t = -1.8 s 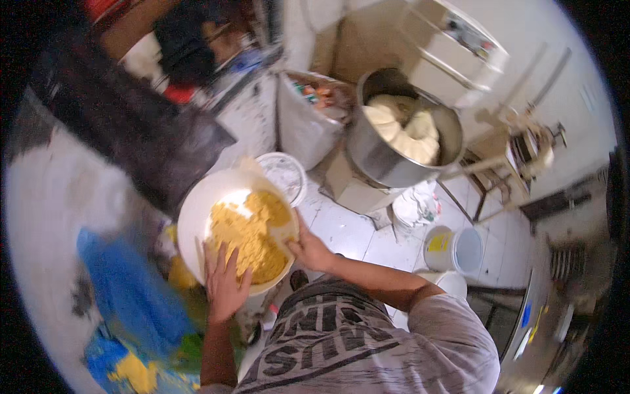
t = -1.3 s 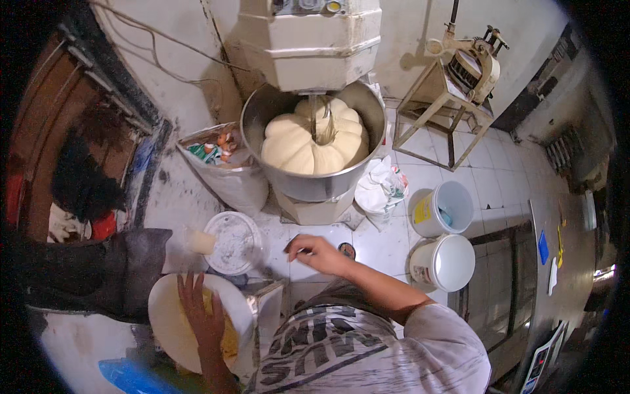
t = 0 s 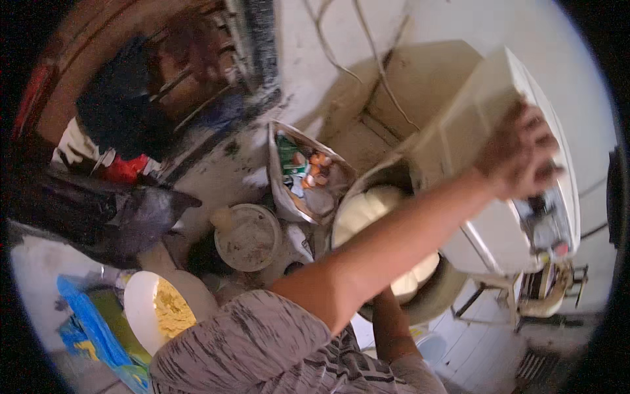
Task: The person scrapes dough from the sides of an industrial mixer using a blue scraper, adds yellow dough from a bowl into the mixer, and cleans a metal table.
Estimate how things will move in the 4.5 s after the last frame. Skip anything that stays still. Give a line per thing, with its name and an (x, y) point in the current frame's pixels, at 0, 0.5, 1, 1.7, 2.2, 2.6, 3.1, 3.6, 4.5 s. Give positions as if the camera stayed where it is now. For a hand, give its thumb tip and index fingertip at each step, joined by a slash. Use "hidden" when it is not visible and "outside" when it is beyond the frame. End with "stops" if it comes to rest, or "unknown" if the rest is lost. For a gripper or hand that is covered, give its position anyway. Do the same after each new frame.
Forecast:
large pale dough mass: (384, 236) (384, 250) (376, 254) (376, 253) (377, 251) (375, 253) (390, 260) (393, 263) (381, 254)
left hand: (560, 181)/(553, 156) (554, 164)/(546, 144) (545, 136)/(539, 120) (546, 139)/(543, 126) (547, 145)/(545, 127) (548, 139)/(539, 124) (527, 124)/(527, 99) (515, 120)/(522, 93) (532, 113)/(528, 99)
right hand: (365, 260)/(376, 253) (382, 270)/(392, 260) (378, 288)/(386, 280) (390, 281)/(391, 279) (373, 245)/(379, 243) (366, 257)/(372, 254) (375, 245)/(372, 256) (375, 239)/(372, 243) (376, 241)/(391, 233)

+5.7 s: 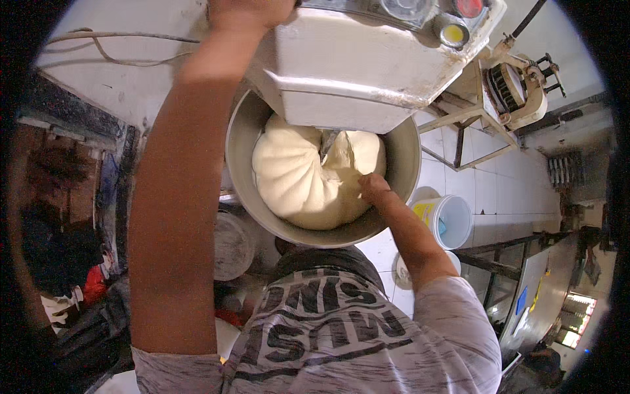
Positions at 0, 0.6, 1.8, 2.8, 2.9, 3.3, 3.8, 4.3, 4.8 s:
right hand: (357, 191)/(361, 177) (347, 193)/(350, 189) (349, 194)/(352, 192) (351, 191)/(355, 190) (355, 192)/(360, 189) (331, 197)/(335, 193) (291, 164)/(289, 166) (328, 196)/(332, 184) (345, 191)/(346, 188)

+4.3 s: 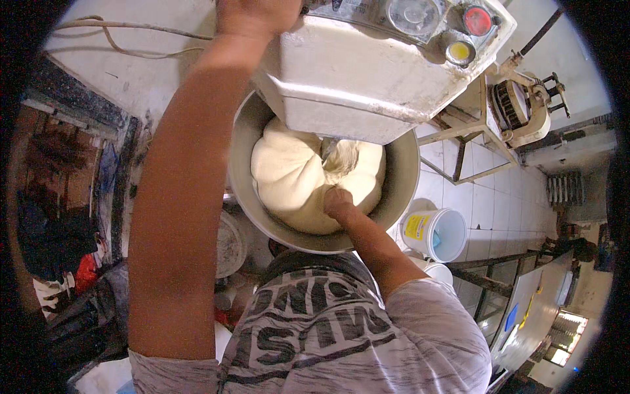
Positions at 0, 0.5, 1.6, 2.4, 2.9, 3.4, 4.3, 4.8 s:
right hand: (327, 202)/(331, 190) (344, 198)/(345, 195) (344, 204)/(344, 205) (342, 204)/(343, 204) (340, 190)/(343, 193) (307, 207)/(312, 193) (286, 186)/(292, 166) (287, 210)/(293, 198)

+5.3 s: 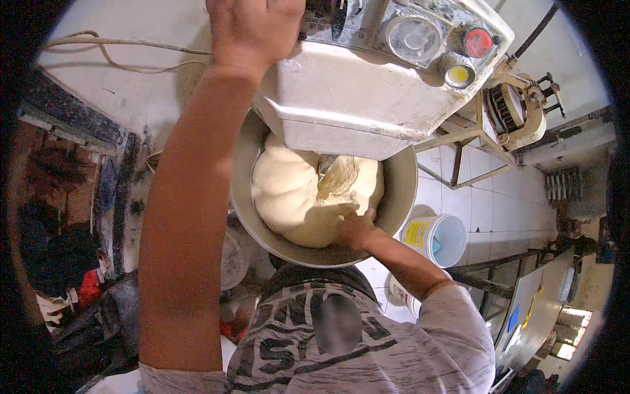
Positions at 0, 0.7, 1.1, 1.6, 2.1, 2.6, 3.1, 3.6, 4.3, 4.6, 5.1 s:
right hand: (337, 236)/(339, 220) (294, 185)/(307, 188) (325, 224)/(334, 215) (295, 220)/(300, 210) (340, 232)/(341, 224) (319, 227)/(322, 215) (332, 219)/(333, 216) (319, 212)/(322, 208) (305, 210)/(309, 208) (339, 224)/(344, 222) (328, 221)/(337, 197)

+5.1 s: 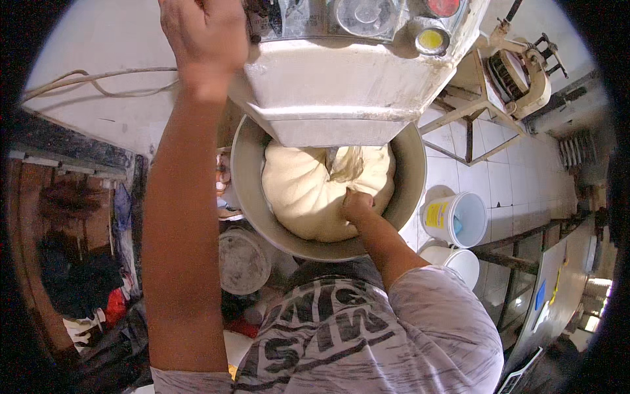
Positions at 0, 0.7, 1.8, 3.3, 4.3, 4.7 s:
right hand: (342, 212)/(349, 187) (338, 214)/(343, 207) (367, 206)/(369, 206) (353, 205)/(358, 197) (352, 196)/(356, 194) (364, 172)/(384, 165)

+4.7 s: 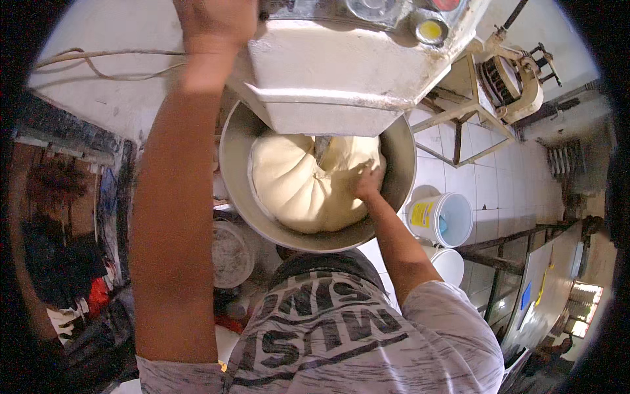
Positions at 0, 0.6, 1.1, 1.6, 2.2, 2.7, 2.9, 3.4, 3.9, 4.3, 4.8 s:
left hand: outside outside outside outside outside outside outside outside outside (247, 87)/(233, 64) (257, 299)/(255, 297)
right hand: (352, 167)/(372, 161) (323, 188)/(329, 187) (344, 197)/(352, 194) (346, 194)/(347, 193) (333, 193)/(336, 193) (353, 193)/(358, 187) (317, 205)/(328, 194) (358, 203)/(359, 199) (336, 198)/(338, 194) (360, 190)/(359, 176) (324, 200)/(324, 196)

